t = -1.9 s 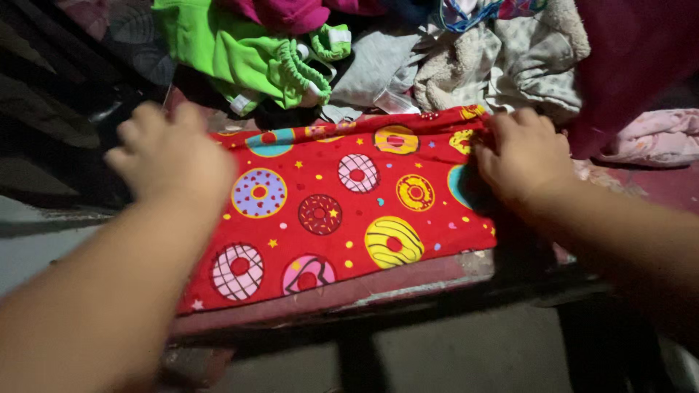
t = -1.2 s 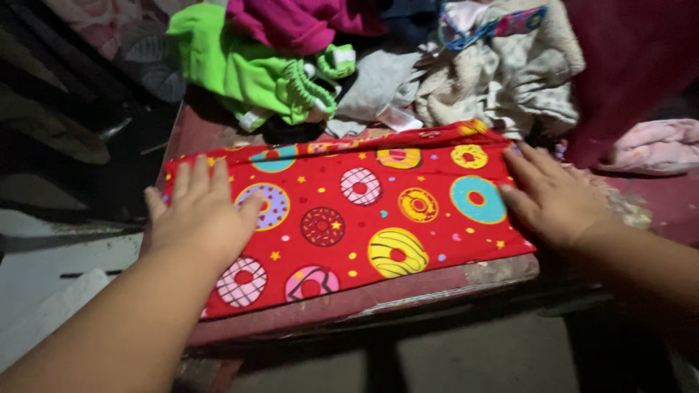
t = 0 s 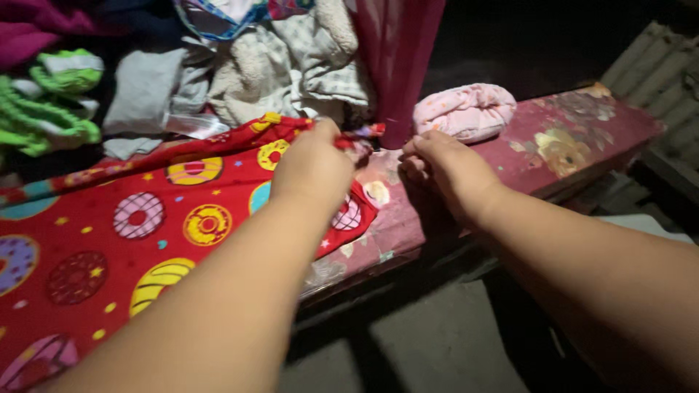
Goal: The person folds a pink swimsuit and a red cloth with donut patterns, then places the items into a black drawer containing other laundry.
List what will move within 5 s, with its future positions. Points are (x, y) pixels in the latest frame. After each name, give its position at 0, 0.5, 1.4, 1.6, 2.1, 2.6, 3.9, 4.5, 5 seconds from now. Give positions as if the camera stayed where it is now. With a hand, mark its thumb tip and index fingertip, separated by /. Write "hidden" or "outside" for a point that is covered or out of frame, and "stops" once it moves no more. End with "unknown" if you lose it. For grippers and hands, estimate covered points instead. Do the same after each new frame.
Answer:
red donut-print cloth: (147, 251) (21, 317) (39, 283) (80, 269) (105, 276) (104, 312) (181, 291) (172, 236) outside
left hand: (339, 146)/(339, 131) (102, 189)/(106, 178) (257, 239)/(223, 193) (285, 222)/(245, 175) (71, 240)/(85, 187) (23, 313)/(34, 284) (53, 263)/(76, 252) (37, 211)/(105, 201) outside
right hand: (418, 143)/(413, 157) (374, 148)/(372, 144) (311, 168)/(306, 177) (328, 157)/(311, 174) (218, 155)/(208, 176) (103, 283)/(116, 257) (232, 152)/(211, 217) (209, 145)/(178, 179) outside

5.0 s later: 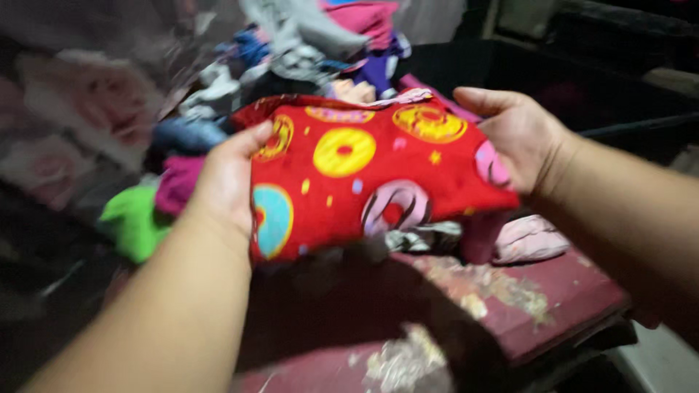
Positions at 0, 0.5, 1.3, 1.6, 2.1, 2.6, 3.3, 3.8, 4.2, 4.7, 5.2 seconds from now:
red donut-print cloth: (371, 175) (534, 73) (508, 68) (508, 92) (504, 96) (418, 97) stops
light gray elastic-waist garment: (300, 27) (300, 27) (300, 27) (300, 27) (300, 27) (300, 27) (300, 27) (271, 61) (295, 4) (238, 38) (225, 42)
pink pants: (360, 20) (360, 20) (360, 20) (360, 20) (360, 20) (360, 20) (360, 20) (328, 34) (311, 34) (290, 35) (250, 27)
left hand: (273, 125)/(323, 134) (445, 72)/(447, 80) (442, 68)/(441, 42) (461, 112)/(453, 82) (465, 128)/(453, 106) (473, 99)/(455, 74) (360, 97)/(350, 81) (267, 79)/(248, 62) outside (194, 5)/outside (277, 85)/(235, 72)
right hand: (454, 92)/(404, 127) (526, 69)/(502, 75) (502, 65)/(493, 50) (492, 78)/(488, 58) (476, 104)/(469, 89) (461, 80)/(447, 58) (360, 96)/(350, 75) (357, 40)/(355, 37) (334, 21)/(327, 24) (321, 16)/(320, 15) (311, 81)/(318, 71)

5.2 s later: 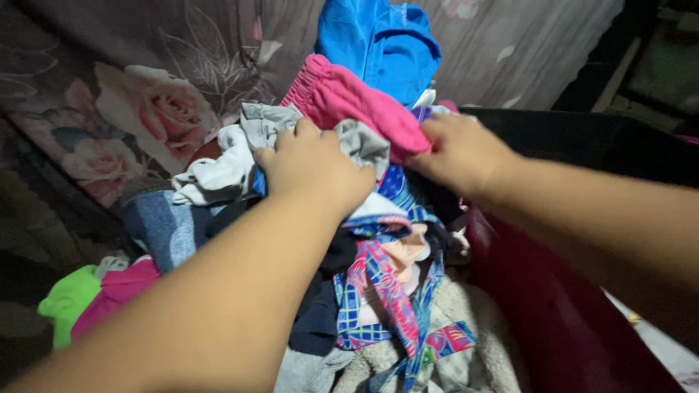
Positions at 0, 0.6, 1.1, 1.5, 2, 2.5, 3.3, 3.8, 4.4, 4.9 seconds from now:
light gray elastic-waist garment: (317, 133) (292, 185) stops
pink pants: (355, 104) (346, 160) stops
blue striped sweater: (169, 224) (169, 224) (169, 224) (214, 238) (229, 225) (145, 167) (192, 172) (23, 167) hidden outside
black swimsuit with pink-blue patterned straps: (377, 246) (377, 246) (359, 266) (351, 269) (360, 273) (369, 269) outside stops
left hand: (370, 172)/(326, 144) (223, 179)/(220, 172) (283, 278)/(281, 236) (223, 230)/(218, 227) (212, 168)/(227, 174) outside outside unknown
right hand: (412, 163)/(423, 149) (375, 186)/(374, 129) (366, 244)/(360, 233) (316, 284)/(274, 230) (313, 255)/(298, 193) (327, 257)/(316, 198) (217, 67)/(127, 221) (114, 245)/(148, 174) unknown

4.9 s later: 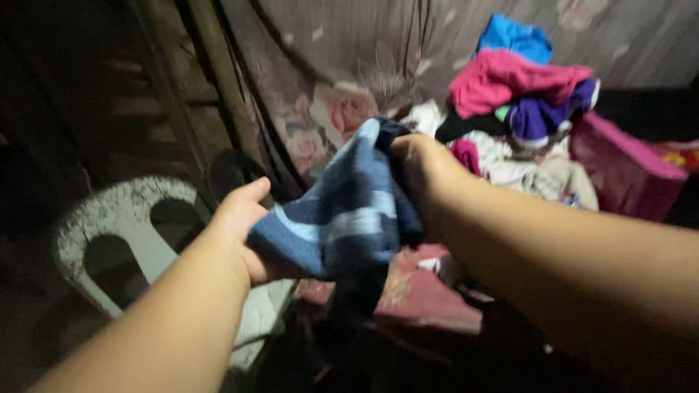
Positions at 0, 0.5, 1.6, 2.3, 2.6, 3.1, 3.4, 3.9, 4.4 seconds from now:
light gray elastic-waist garment: (508, 65) (508, 65) (508, 65) (508, 65) (508, 65) (554, 243) (530, 171) hidden hidden
blue striped sweater: (344, 218) (293, 335) (318, 213) (366, 277) (366, 277) (366, 277) hidden hidden hidden
black swimsuit with pink-blue patterned straps: (561, 128) (561, 128) (561, 128) (561, 128) (558, 284) (516, 155) (518, 84) (562, 149) (570, 172)
left hand: (288, 187)/(337, 206) (260, 292)/(294, 306) (295, 215)/(308, 216) (485, 299)/(475, 251) (550, 373)/(522, 309) (535, 177)/(516, 147) (548, 95)/(542, 70) (526, 226)/(540, 211) (554, 224)/(552, 227)
right hand: (386, 154)/(366, 164) (316, 313)/(302, 290) (441, 307)/(431, 326) (561, 326)/(593, 296) (540, 335)/(554, 306) (544, 164)/(531, 165) (550, 82)/(539, 96) (557, 190)/(546, 197) (610, 206)/(597, 226)

